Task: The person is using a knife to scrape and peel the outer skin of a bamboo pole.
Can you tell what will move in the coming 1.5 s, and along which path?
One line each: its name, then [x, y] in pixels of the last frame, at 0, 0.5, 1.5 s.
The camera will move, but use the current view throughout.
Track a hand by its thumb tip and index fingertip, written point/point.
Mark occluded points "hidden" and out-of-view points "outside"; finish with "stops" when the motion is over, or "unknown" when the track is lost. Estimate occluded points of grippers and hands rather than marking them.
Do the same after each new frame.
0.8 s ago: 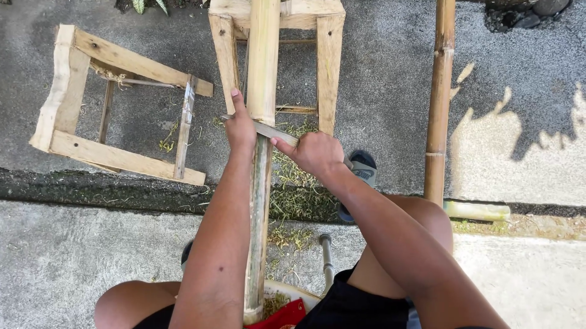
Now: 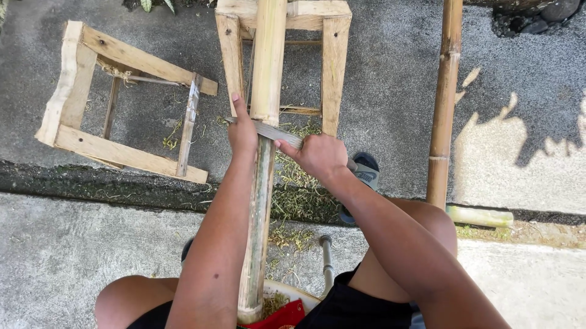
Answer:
left hand: [235, 96]/[255, 116] [253, 69]/[262, 106] [245, 80]/[256, 110]
right hand: [278, 145]/[311, 165] [275, 139]/[299, 167] [274, 141]/[306, 167]

